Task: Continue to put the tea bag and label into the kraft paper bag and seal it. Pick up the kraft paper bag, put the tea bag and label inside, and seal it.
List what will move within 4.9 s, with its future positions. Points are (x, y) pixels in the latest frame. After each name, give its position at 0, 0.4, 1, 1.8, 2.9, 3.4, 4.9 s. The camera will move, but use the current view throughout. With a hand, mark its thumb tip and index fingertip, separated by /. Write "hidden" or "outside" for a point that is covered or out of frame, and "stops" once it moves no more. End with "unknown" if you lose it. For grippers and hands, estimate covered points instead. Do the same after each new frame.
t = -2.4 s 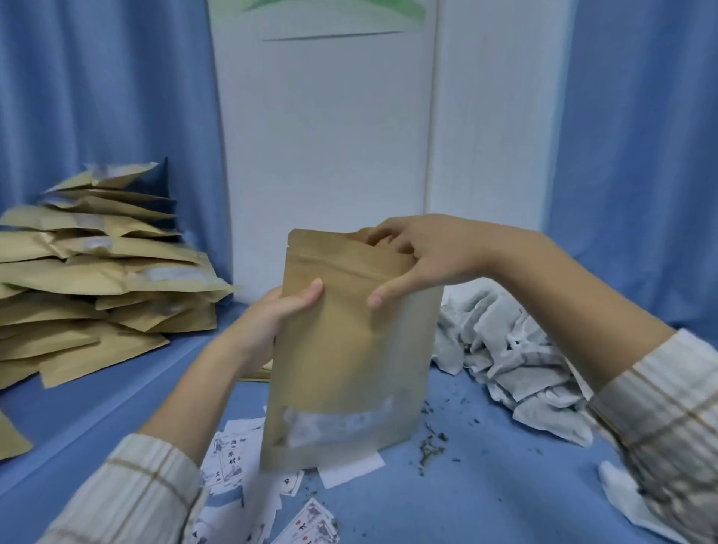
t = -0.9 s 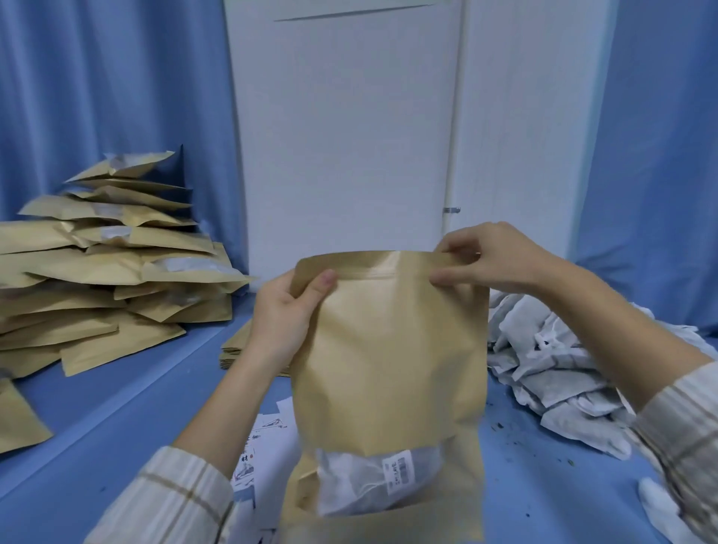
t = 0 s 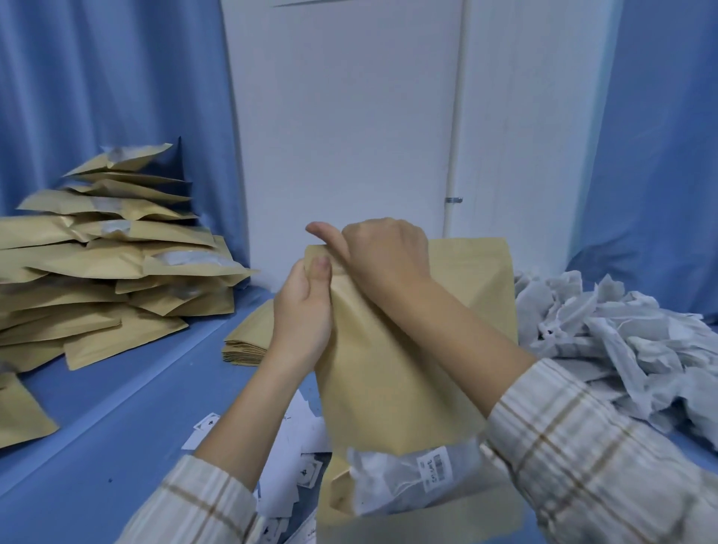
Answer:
kraft paper bag with window: (413, 387) (391, 395) (381, 396) (365, 314) outside stops
kraft paper bag with window: hidden hidden hidden (262, 332) (262, 332) (262, 332) (298, 428)
left hand: (316, 250)/(330, 279) (303, 256)/(303, 288) (313, 265)/(309, 286) (316, 355)/(292, 378) (8, 391)/(61, 370) (258, 356)/(266, 353) (338, 475)/(340, 392)
right hand: (311, 227)/(370, 256) (348, 220)/(388, 260) (422, 211)/(460, 260) (418, 284)/(413, 287) (12, 354)/outside (263, 348)/(264, 335) (382, 419)/(377, 421)

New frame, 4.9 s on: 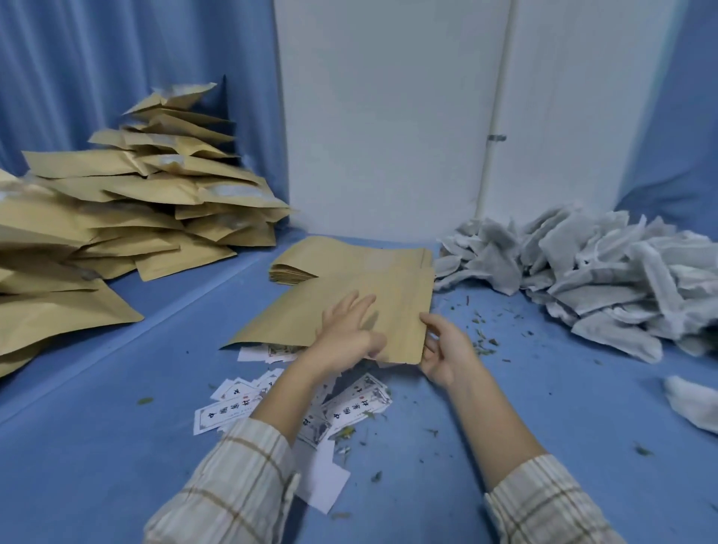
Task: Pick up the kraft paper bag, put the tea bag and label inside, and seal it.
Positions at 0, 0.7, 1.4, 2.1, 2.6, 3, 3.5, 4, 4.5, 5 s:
kraft paper bag with window: (342, 314) (335, 332) (338, 330) (353, 301) (399, 309) (382, 310) (418, 318) (433, 317) (441, 309) (450, 307)
white tea bag: hidden hidden hidden hidden hidden hidden (605, 292) (582, 282) (549, 262) hidden
left hand: (378, 346)/(378, 292) (406, 304)/(407, 313) (391, 322)/(393, 336) (415, 323)/(413, 329) (451, 343)/(459, 332) (454, 317)/(457, 274) (505, 332)/(501, 267) (514, 315)/(508, 265) (514, 297)/(501, 252) (520, 308)/(516, 259)
right hand: (415, 318)/(411, 319) (402, 328)/(398, 322) (414, 321)/(417, 330) (426, 308)/(428, 313) unknown

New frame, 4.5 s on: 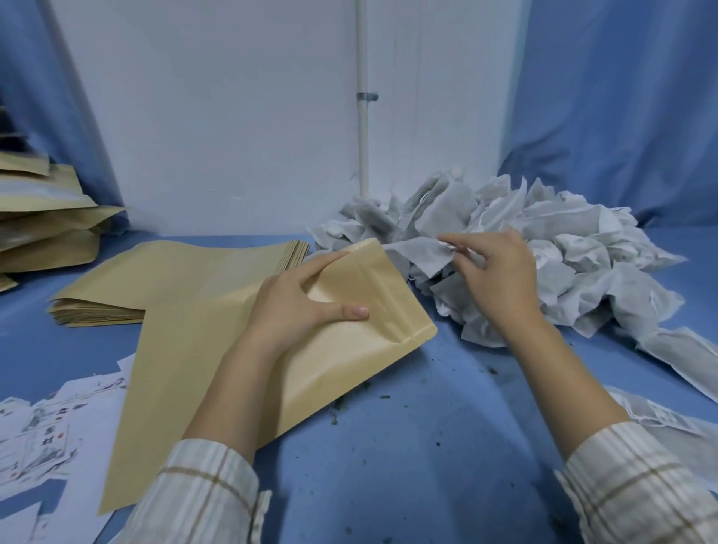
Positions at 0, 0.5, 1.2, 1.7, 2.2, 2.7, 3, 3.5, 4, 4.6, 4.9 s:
kraft paper bag with window: (264, 359) (271, 357) (276, 360) (291, 355) (269, 350) (276, 352) (274, 352) (266, 354) (293, 360) (279, 361) (276, 364)
white tea bag: hidden (519, 269) (461, 294) (432, 264) hidden hidden hidden hidden hidden hidden hidden
white tea bag: hidden hidden hidden hidden (439, 285) (417, 268) hidden hidden hidden hidden hidden
white tea bag: hidden hidden hidden hidden hidden (527, 297) (527, 297) (480, 246) hidden hidden hidden
white tea bag: hidden hidden hidden hidden hidden hidden hidden (483, 332) (483, 332) (483, 332) (490, 317)
left hand: (376, 316)/(357, 248) (382, 335)/(375, 258) (400, 332)/(386, 259) (398, 324)/(388, 244) (393, 327)/(379, 254) (389, 328)/(379, 251) (398, 346)/(395, 267) (393, 333)/(379, 256) (405, 343)/(403, 265) (416, 337)/(403, 263) (407, 334)/(390, 260)
right hand: (456, 250)/(442, 233) (390, 341)/(370, 341) (502, 270)/(509, 254) (404, 283)/(395, 287) (433, 301)/(439, 277) (401, 293)/(409, 276) (403, 304)/(405, 314) (500, 233)/(504, 203) (397, 306)/(387, 307) (452, 297)/(447, 292) (470, 271)/(463, 253)

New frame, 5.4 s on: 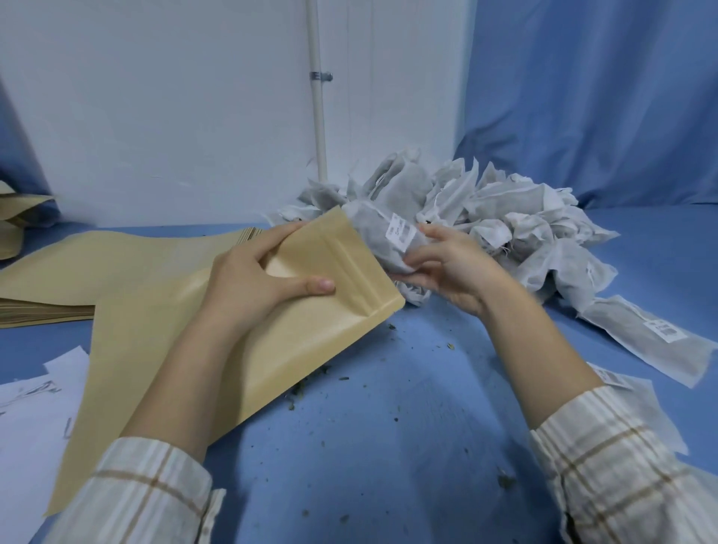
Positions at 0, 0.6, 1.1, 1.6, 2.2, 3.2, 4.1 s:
kraft paper bag with window: (224, 348) (275, 343) (232, 337) outside outside outside outside
left hand: (336, 285)/(316, 220) (397, 329)/(387, 251) (384, 328)/(390, 244) outside outside outside outside
right hand: (402, 263)/(393, 233) (394, 261)/(389, 264) (359, 302)/(354, 292) outside unknown

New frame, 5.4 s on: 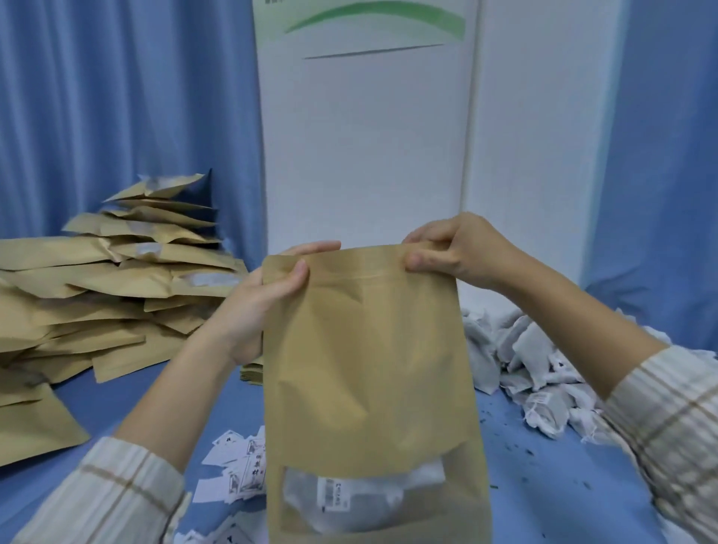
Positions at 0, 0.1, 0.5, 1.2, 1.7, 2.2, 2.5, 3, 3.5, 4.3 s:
kraft paper bag with window: (372, 398) (381, 413) (398, 437) (398, 432) (405, 426) (398, 426) (390, 426) (380, 428) (417, 425) (372, 391)
left hand: (309, 264)/(336, 247) (308, 287)/(331, 273) (331, 303)/(341, 313) (350, 294)/(320, 329) (335, 294)/(325, 322) (323, 290)/(314, 322) (313, 291)/(305, 325) (310, 293)/(300, 325) (344, 292)/(333, 323) (273, 307)/(275, 334)
right hand: (398, 265)/(419, 270) (419, 281)/(468, 281) (431, 315)/(425, 275) (357, 313)/(396, 309) (343, 307)/(383, 301) (358, 311)/(412, 292) (383, 278)/(433, 301) (407, 269)/(452, 302) (332, 255)/(358, 289) (421, 361)/(409, 353)

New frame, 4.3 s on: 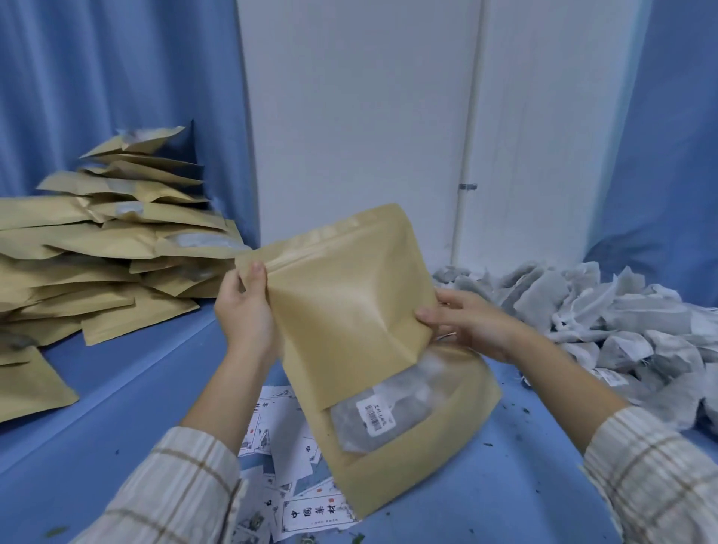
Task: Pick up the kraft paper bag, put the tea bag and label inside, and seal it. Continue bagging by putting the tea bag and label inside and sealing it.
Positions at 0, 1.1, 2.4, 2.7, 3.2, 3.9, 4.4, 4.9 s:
kraft paper bag with window: (361, 350) outside hidden hidden hidden hidden hidden hidden
kraft paper bag with window: (246, 315) (246, 315) (284, 305) (241, 306) (276, 378) (272, 462) (283, 460) (281, 464)
left hand: (254, 263)/(256, 291) outside/(4, 314) (304, 315)/(311, 326) (251, 313)/(264, 322) (244, 390)/(267, 336) (380, 378)/(356, 379) (352, 368)/(359, 382) (351, 370)/(351, 392)
right hand: (415, 318)/(403, 311) outside (306, 337)/(298, 328) (276, 347)/(255, 330) (387, 312)/(361, 333) (365, 402)/(360, 402) (360, 389)/(349, 390) (370, 384)/(379, 406)

